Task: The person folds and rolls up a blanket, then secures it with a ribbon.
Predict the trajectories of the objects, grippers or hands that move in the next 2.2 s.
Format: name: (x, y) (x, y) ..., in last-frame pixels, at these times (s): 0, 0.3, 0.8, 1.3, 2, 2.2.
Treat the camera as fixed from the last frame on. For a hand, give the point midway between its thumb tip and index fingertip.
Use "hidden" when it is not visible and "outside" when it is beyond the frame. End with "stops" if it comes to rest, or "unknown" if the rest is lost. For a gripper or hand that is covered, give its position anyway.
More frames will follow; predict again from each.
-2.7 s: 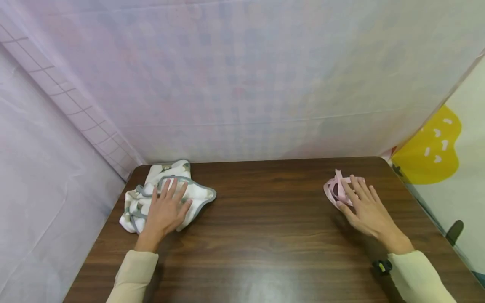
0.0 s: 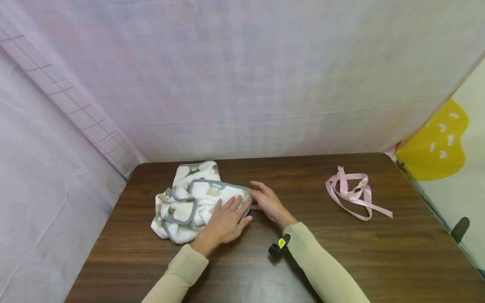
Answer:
white bear-print blanket with grey trim: (199, 203) (199, 201) (204, 202) (206, 201) (217, 199) (221, 198)
left hand: (257, 206) (241, 200) (187, 188) (177, 188) (154, 192) (151, 192)
right hand: (256, 185) (253, 186) (252, 186) (260, 183) (289, 177) (299, 175)

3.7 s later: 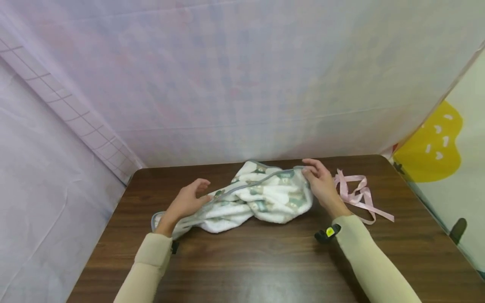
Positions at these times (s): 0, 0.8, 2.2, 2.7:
white bear-print blanket with grey trim: (242, 199) (231, 209) (217, 199) (213, 198)
left hand: (219, 189) (264, 190) (167, 159) (151, 163)
right hand: (307, 164) (264, 182) (289, 175) (286, 173)

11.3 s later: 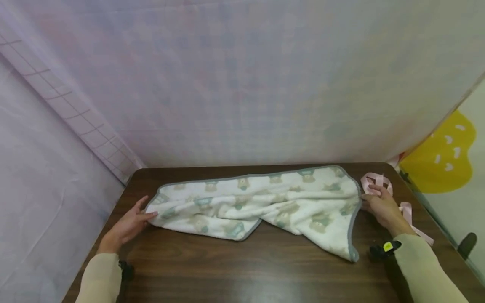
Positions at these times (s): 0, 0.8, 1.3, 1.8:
white bear-print blanket with grey trim: (261, 205) (259, 206) (258, 205) (262, 216)
left hand: (161, 201) (161, 202) (151, 186) (141, 183)
right hand: (366, 189) (350, 222) (362, 210) unknown

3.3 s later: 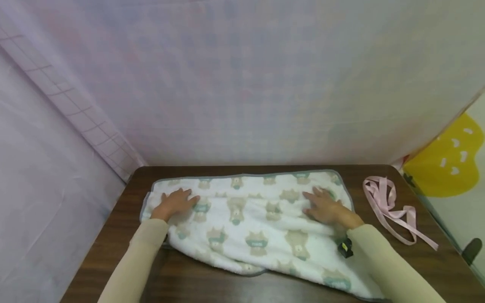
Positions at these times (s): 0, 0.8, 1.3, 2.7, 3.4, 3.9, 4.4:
white bear-print blanket with grey trim: hidden (264, 219) (265, 221) (263, 230) stops

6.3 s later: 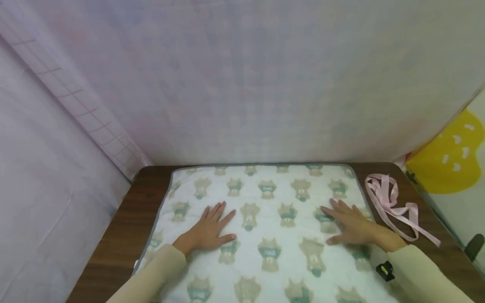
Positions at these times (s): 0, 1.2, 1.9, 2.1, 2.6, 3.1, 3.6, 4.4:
left hand: (242, 219) (335, 298) outside outside outside (363, 302) (367, 269) unknown
right hand: (328, 220) (357, 180) (355, 184) (356, 184) (355, 177) (354, 170) (348, 157) unknown

